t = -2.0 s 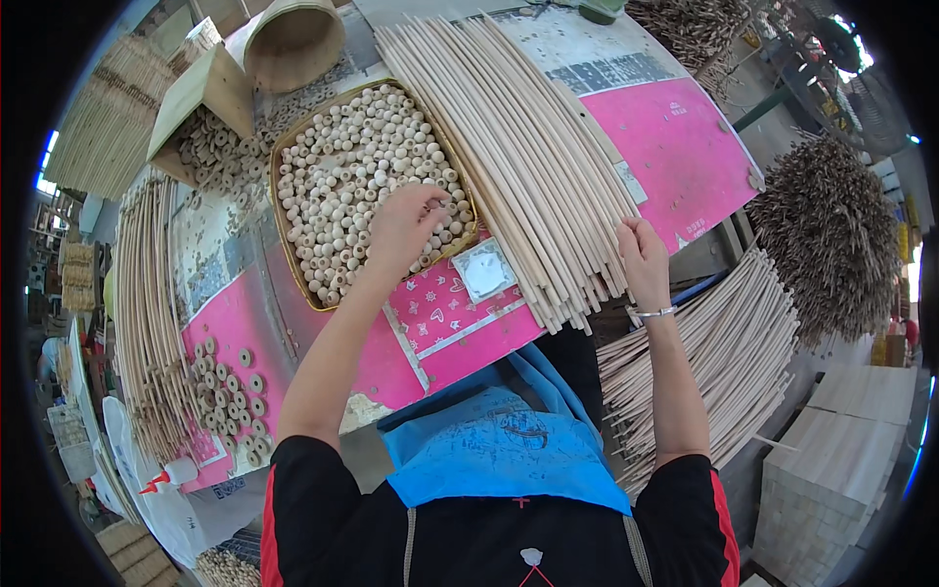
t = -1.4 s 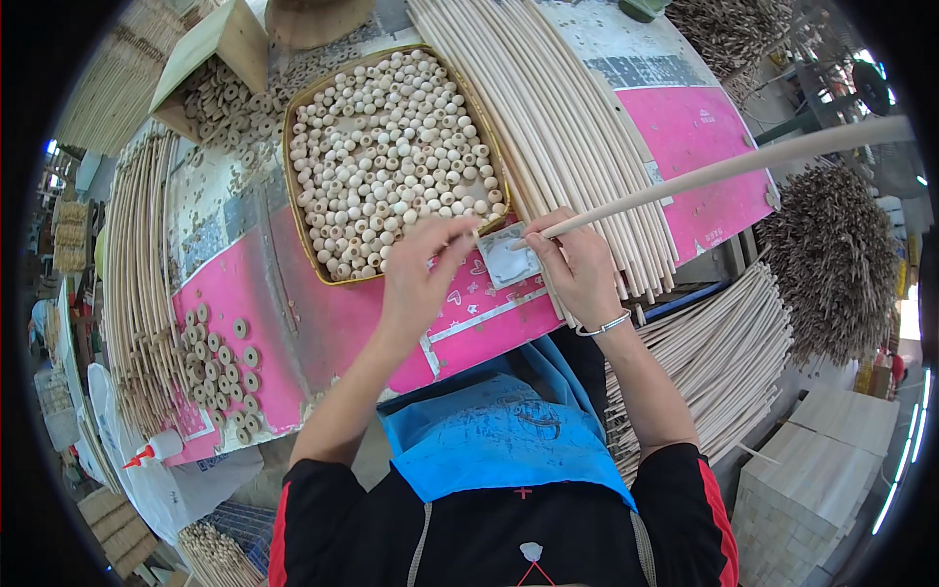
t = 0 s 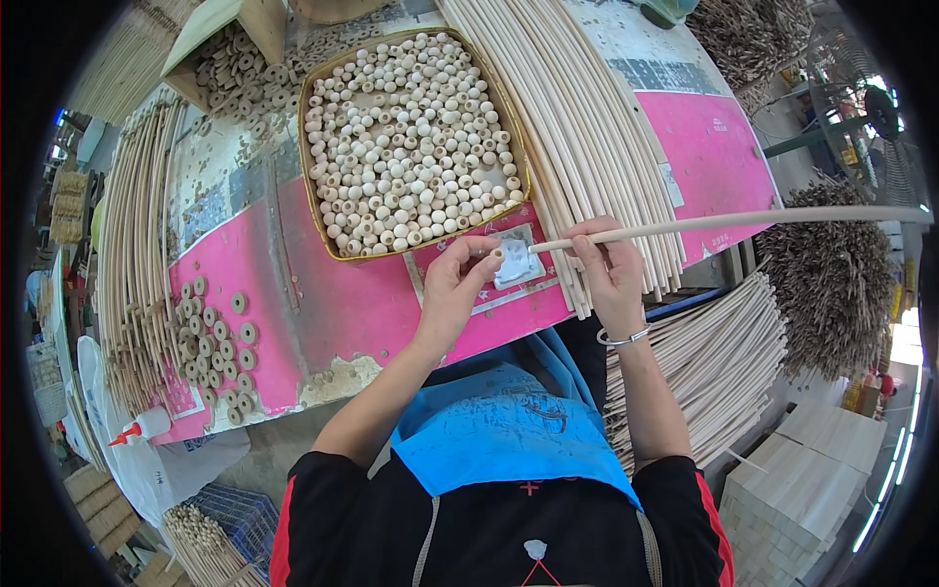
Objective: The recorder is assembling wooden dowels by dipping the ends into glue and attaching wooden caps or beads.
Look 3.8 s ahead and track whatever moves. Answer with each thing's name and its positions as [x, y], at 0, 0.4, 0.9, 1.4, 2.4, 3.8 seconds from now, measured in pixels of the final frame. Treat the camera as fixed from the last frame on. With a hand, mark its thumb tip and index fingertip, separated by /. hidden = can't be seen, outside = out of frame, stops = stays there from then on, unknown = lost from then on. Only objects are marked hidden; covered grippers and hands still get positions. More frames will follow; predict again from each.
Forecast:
long wooden dowel: [726, 220] [715, 258] [700, 299] [684, 311] [633, 327] hidden
round wooden bead: [497, 255] [508, 256] [503, 263] [514, 238] [531, 125] hidden
left hand: [494, 255]/[499, 245] [504, 257]/[512, 247] [500, 263]/[510, 254] [526, 244]/[529, 218] [531, 100]/[545, 100] [455, 181]/[465, 165]
right hand: [575, 239]/[571, 236] [574, 251]/[567, 245] [555, 278]/[551, 272] [586, 270]/[569, 253] [639, 385]/[639, 378] [663, 225]/[666, 225]

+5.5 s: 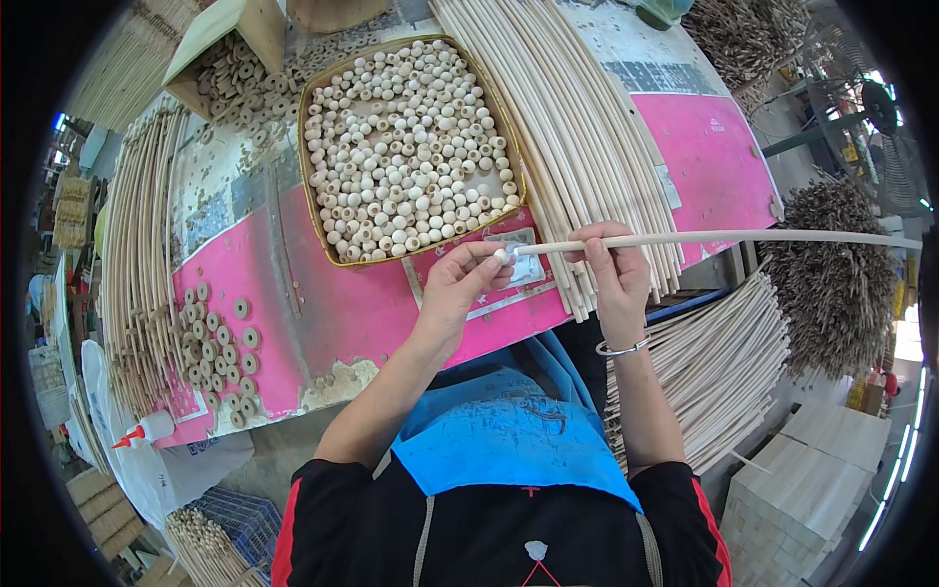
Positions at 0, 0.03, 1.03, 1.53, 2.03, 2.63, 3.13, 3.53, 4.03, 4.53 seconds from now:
long wooden dowel: [719, 235] [719, 238] [703, 276] [658, 309] [617, 345] [738, 360] hidden hidden hidden hidden
round wooden bead: [502, 257] [502, 257] [509, 269] [461, 208] [508, 145] [784, 306] hidden hidden hidden hidden
left hand: [497, 258]/[503, 250] [497, 258]/[504, 249] [502, 269]/[516, 259] [481, 215]/[478, 178] [513, 129]/[524, 130] [617, 196]/[620, 179] [518, 238]/[522, 214] [429, 226]/[428, 212] [453, 181]/[448, 177] [439, 178]/[433, 173]
right hand: [597, 238]/[582, 236] [596, 239]/[581, 237] [584, 269]/[572, 266] [653, 335]/[686, 302] [622, 384]/[615, 377] [692, 410]/[691, 408] [667, 265]/[678, 245] [615, 225]/[633, 198] [631, 183]/[636, 178] [629, 162]/[619, 161]

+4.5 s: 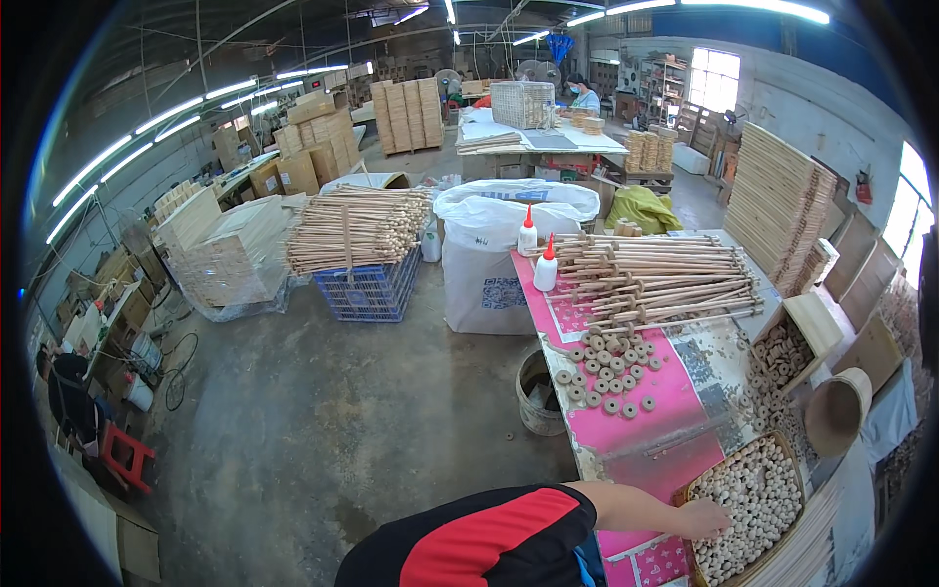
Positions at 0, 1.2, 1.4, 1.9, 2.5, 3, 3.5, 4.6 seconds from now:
round wooden bead: hidden hidden hidden hidden hidden [665, 552] [671, 584] outside
left hand: [712, 537]/[715, 533] [718, 538]/[721, 530] [735, 523]/[733, 519] [708, 461]/[674, 481] [712, 487]/[682, 484] [662, 550]/[670, 552] [671, 583]/[675, 584] outside

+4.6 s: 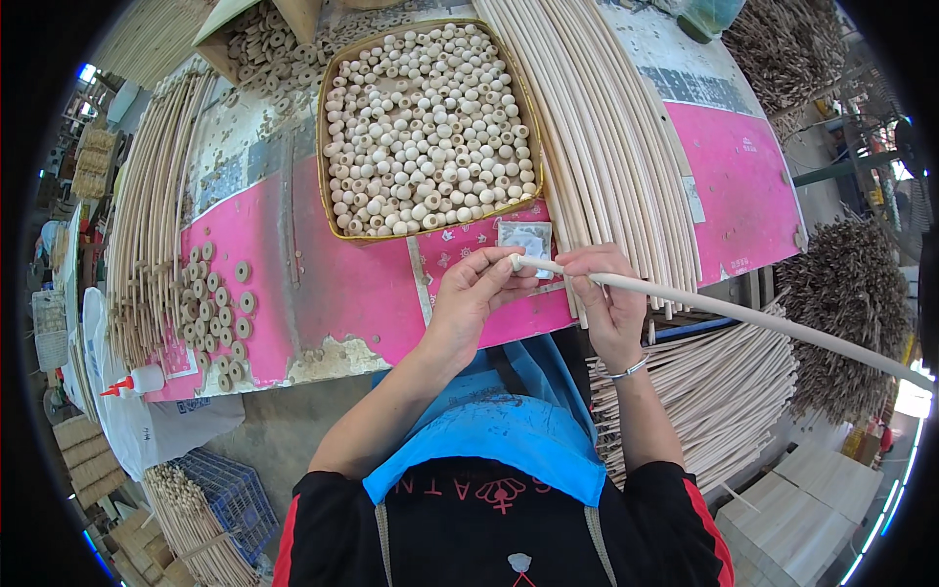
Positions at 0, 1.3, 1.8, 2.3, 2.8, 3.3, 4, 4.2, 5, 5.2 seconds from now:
long wooden dowel: [726, 310] [626, 346] hidden hidden hidden hidden hidden hidden hidden hidden
round wooden bead: [515, 263] [539, 164] hidden hidden hidden hidden hidden hidden hidden hidden
long wooden dowel: hidden hidden hidden hidden [709, 121] [731, 150] [734, 181] [742, 221] [723, 300] [721, 314]
round wooden bead: hidden hidden hidden hidden hidden [491, 159] [497, 253] [510, 250] [515, 257] [512, 263]
left hand: [507, 257]/[522, 252] [540, 137]/[557, 143] [573, 245]/[583, 217] [457, 230]/[474, 201] [497, 156]/[499, 143] [493, 169]/[494, 156] [497, 258]/[502, 248] [508, 254]/[512, 244] [511, 258]/[517, 254] [510, 265]/[515, 258]
right hand: [572, 277]/[569, 267] [628, 401]/[629, 388] [716, 392]/[722, 391] [666, 245]/[677, 239] [698, 221]/[693, 213] [555, 226]/[558, 221] [591, 216]/[584, 213] [621, 225]/[610, 220] [605, 271]/[599, 262] [592, 286]/[588, 277]

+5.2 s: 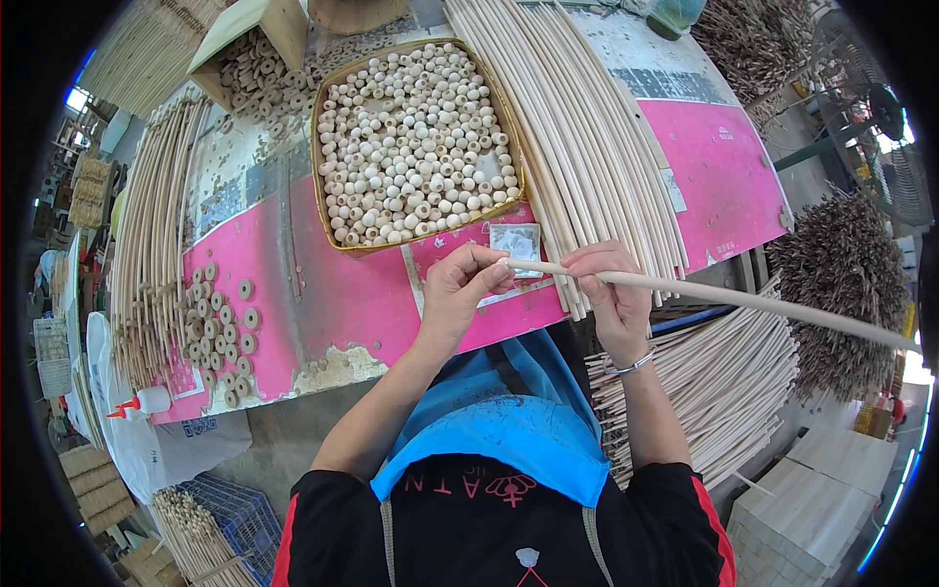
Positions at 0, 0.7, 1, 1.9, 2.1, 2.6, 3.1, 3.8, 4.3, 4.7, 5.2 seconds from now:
long wooden dowel: [707, 292] [709, 292] [686, 307] [614, 323] [597, 290] hidden hidden hidden hidden hidden hidden
round wooden bead: [503, 264] [503, 270] [507, 240] [505, 164] hidden hidden hidden hidden hidden hidden hidden
long wooden dowel: hidden hidden hidden hidden hidden hidden hidden hidden [617, 114] [672, 111] [700, 153]
left hand: [502, 266]/[506, 259] [503, 273]/[507, 261] [515, 254]/[515, 221] [499, 142]/[516, 159] [593, 147]/[596, 147] [560, 251]/[570, 224] [462, 236]/[475, 209] [463, 183]/[466, 156] [481, 179]/[482, 167] [485, 267]/[489, 255] [480, 262]/[485, 252]
right hand: [579, 276]/[574, 268] [595, 280]/[588, 270] [602, 273]/[588, 260] [629, 379]/[629, 370] [611, 394]/[594, 392] [715, 367]/[722, 368] [690, 314]/[692, 304] [608, 225]/[624, 221] [587, 207]/[587, 205] [538, 228]/[543, 224] [558, 222]/[554, 222]

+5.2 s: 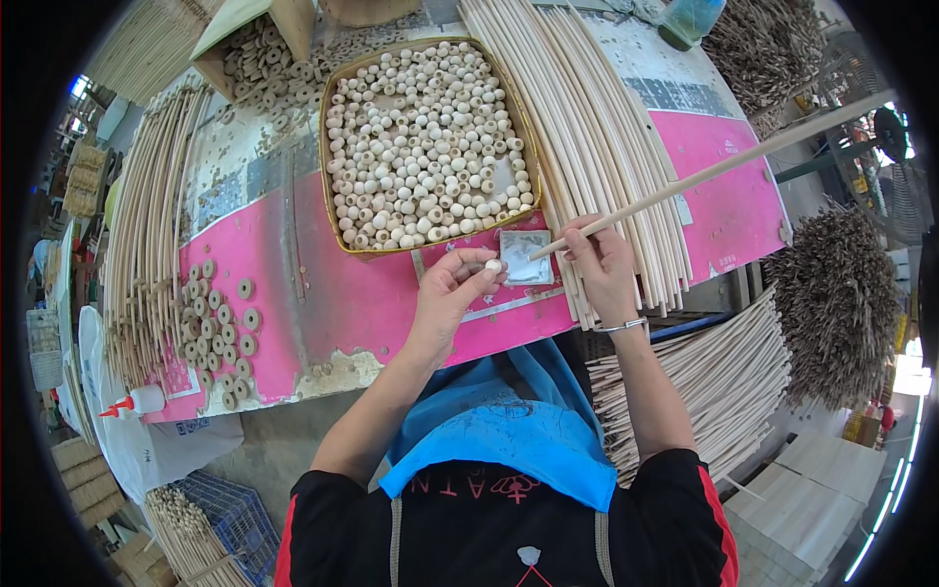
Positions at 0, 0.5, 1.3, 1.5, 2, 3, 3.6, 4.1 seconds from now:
long wooden dowel: [712, 172] [724, 234] [717, 286] [711, 293] [638, 304] hidden hidden hidden
round wooden bead: [493, 266] [508, 262] [514, 271] [522, 271] [444, 224] hidden hidden hidden
left hand: [491, 269]/[495, 259] [504, 263]/[514, 252] [507, 272]/[523, 254] [516, 271]/[534, 251] [472, 229]/[466, 191] [533, 252]/[543, 228] [463, 183]/[470, 163] [492, 187]/[494, 174]
right hand: [570, 232]/[565, 231] [590, 244]/[579, 240] [579, 274]/[569, 271] [599, 279]/[588, 270] [655, 328]/[689, 294] [732, 340]/[746, 336] [643, 216]/[642, 211] [567, 229]/[568, 227]

